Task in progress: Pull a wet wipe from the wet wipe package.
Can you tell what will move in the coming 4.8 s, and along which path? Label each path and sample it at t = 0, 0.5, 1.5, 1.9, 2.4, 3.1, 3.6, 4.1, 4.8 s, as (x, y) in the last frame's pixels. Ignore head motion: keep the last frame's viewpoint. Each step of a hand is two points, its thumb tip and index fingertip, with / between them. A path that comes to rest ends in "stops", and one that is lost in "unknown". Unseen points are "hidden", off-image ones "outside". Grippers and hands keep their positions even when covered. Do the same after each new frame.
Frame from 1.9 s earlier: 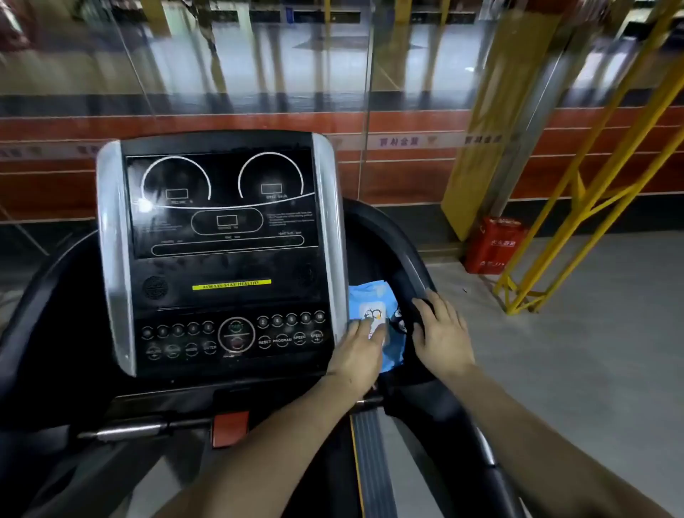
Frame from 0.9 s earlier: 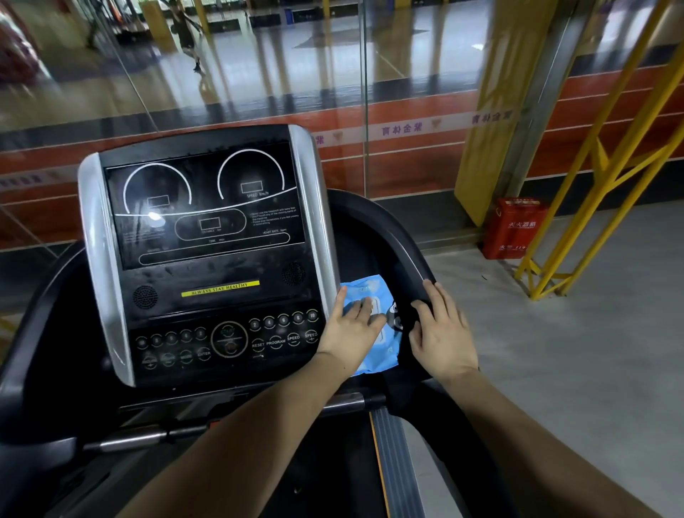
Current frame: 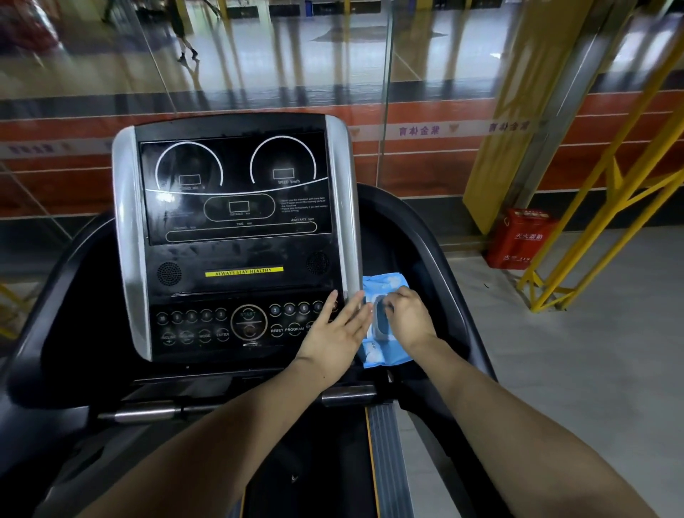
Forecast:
white wet wipe: hidden hidden hidden hidden hidden (389, 306) (412, 319) (456, 342) (456, 342)
right hand: (397, 309)/(390, 314) (399, 340)/(396, 343) (393, 324)/(390, 306) (388, 320)/(391, 313) (390, 320)/(390, 319) (409, 285)/(407, 294) (421, 251)/(416, 260) (392, 324)/(399, 304) (394, 296)/(406, 290)

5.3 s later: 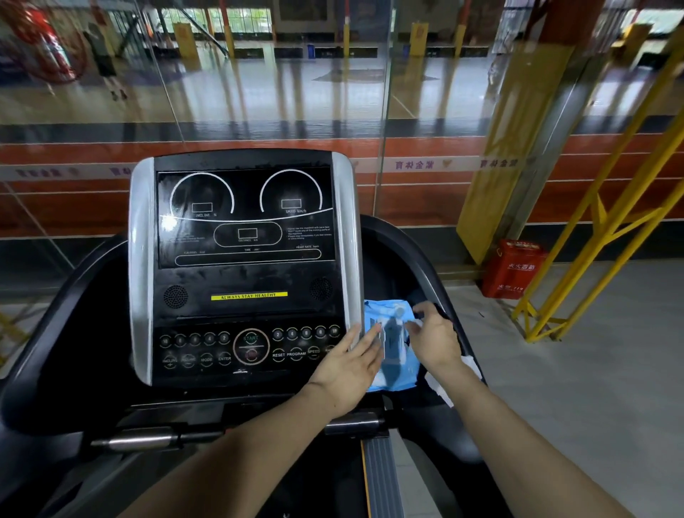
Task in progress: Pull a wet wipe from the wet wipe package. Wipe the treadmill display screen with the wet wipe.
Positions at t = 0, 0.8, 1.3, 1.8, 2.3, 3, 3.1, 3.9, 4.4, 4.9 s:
white wet wipe: (454, 378) (461, 362) (430, 325) (360, 342) (337, 313) (223, 231) (214, 221) (151, 199) (127, 193) (118, 161)
left hand: (361, 373)/(380, 343) (393, 361)/(402, 336) (385, 321)/(375, 285) (338, 292)/(339, 293) (316, 265)/(310, 276) (245, 221)/(252, 221) (241, 222)/(251, 220) (195, 206)/(200, 207) (173, 196)/(179, 195) (134, 206)/(135, 191)
right hand: (411, 322)/(415, 312) (447, 324)/(449, 327) (414, 273)/(414, 278) (358, 283)/(361, 280) (335, 291)/(344, 300) (275, 222)/(266, 227) (266, 217)/(257, 223) (206, 197)/(199, 194) (182, 194)/(172, 199) (166, 160)/(163, 160)

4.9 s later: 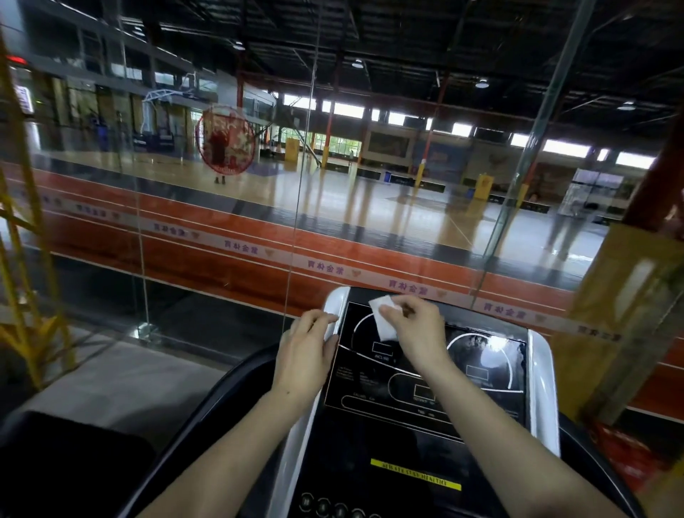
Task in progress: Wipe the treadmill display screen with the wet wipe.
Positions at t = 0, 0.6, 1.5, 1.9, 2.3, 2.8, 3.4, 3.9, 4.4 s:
white wet wipe: (385, 317) (359, 334) (351, 356) (345, 363) (360, 342) (353, 394) (381, 332) (386, 353) (383, 400)
left hand: (332, 335)/(335, 320) (324, 352)/(325, 318) (323, 354)/(325, 321) (317, 359)/(325, 321) (316, 358)/(324, 322) (317, 358)/(325, 322) (334, 346)/(333, 312) (339, 353)/(334, 317) (339, 355)/(340, 320)
right hand: (383, 304)/(383, 304) (351, 368)/(351, 335) (349, 394)/(344, 360) (345, 401)/(338, 366) (356, 375)/(354, 342) (348, 437)/(345, 398) (376, 370)/(376, 335) (387, 393)/(385, 357) (386, 445)/(380, 402)

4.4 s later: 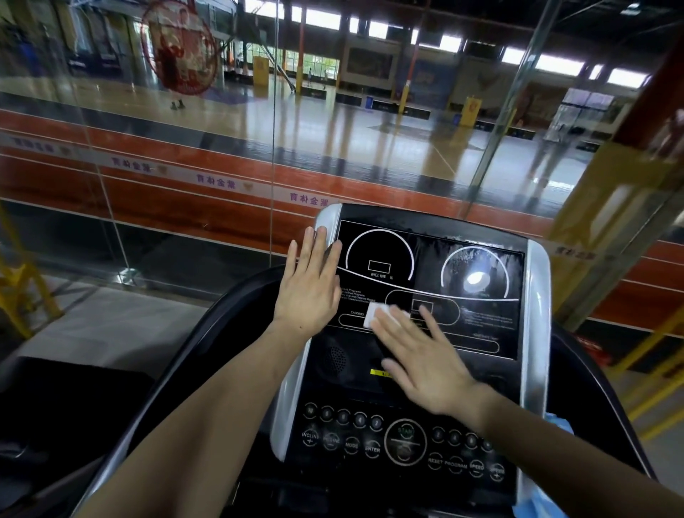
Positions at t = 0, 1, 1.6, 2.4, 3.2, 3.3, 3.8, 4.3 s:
white wet wipe: (382, 316) (404, 325) (420, 310) (440, 299) (459, 282) (453, 322) (475, 250) (475, 340)
left hand: (334, 275)/(333, 239) (364, 280)/(368, 248) (371, 281)/(380, 251) (386, 288)/(392, 263) (407, 286)/(412, 260) (408, 287)/(413, 260) (420, 287)/(423, 263) (421, 289)/(425, 265)
right hand: (386, 356)/(378, 318) (414, 365)/(402, 327) (425, 351)/(417, 314) (448, 338)/(439, 302) (463, 320)/(456, 286) (463, 361)/(452, 324) (479, 280)/(474, 259) (471, 380)/(466, 347)

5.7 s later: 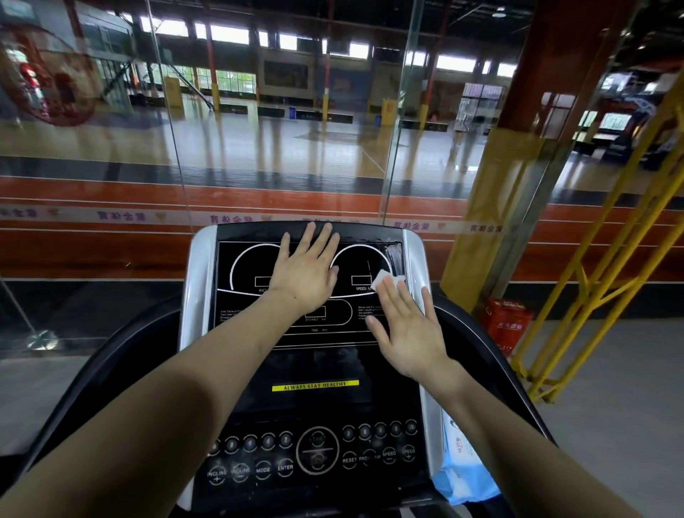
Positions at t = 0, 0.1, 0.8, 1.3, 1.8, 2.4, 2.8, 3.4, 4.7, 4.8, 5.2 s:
white wet wipe: (387, 282) (386, 264) (386, 252) (388, 325) (373, 318) (384, 248) (390, 329) (381, 340) (319, 359) (319, 360) (317, 365)
left hand: (335, 264)/(333, 231) (338, 263)/(333, 232) (340, 267)/(334, 234) (334, 276)/(333, 242) (325, 295)/(328, 261) (329, 304)/(331, 270) (322, 317)/(323, 287) (306, 331)/(310, 311) (303, 349)/(309, 354) (303, 351)/(305, 348) (305, 346)/(313, 345)
right hand: (373, 317)/(382, 282) (371, 295)/(383, 262) (370, 284)/(386, 251) (383, 364)/(384, 329) (371, 359)/(369, 324) (372, 278)/(382, 247) (383, 365)/(387, 333) (387, 350)/(383, 352) (327, 350)/(319, 340) (327, 351)/(322, 343) (317, 361)/(312, 347)

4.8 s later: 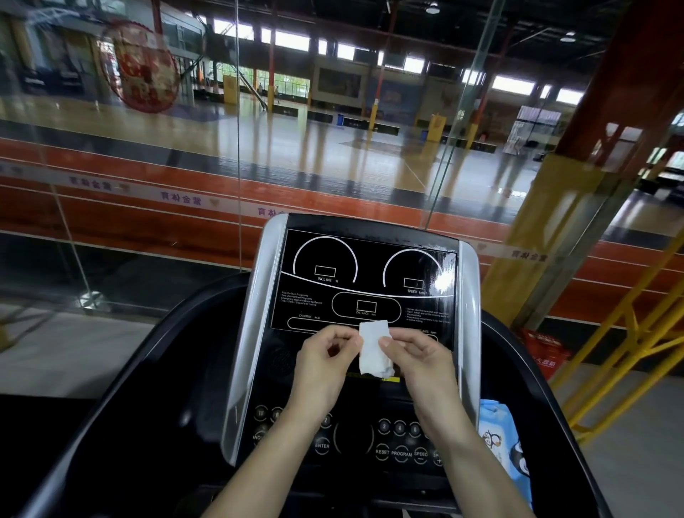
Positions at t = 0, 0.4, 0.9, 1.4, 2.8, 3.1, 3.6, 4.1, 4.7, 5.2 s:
white wet wipe: (374, 348) (373, 353) (369, 350) (368, 356) (374, 355) (405, 316) (439, 268) (392, 260) (369, 242) (299, 246)
left hand: (359, 338)/(362, 335) (364, 333)/(371, 334) (360, 340)/(370, 345) (344, 337)/(354, 347) (359, 341)/(364, 345) (368, 306)/(374, 302) (377, 302)/(384, 290) (355, 299)/(361, 281) (287, 290)/(281, 255) (256, 298)/(261, 253)
right hand: (382, 341)/(379, 334) (373, 348)/(371, 335) (373, 353)/(370, 344) (391, 350)/(388, 355) (381, 342)/(380, 343) (407, 307)/(399, 308) (420, 295)/(438, 264) (377, 285)/(395, 255) (342, 270)/(368, 242) (289, 284)/(297, 249)

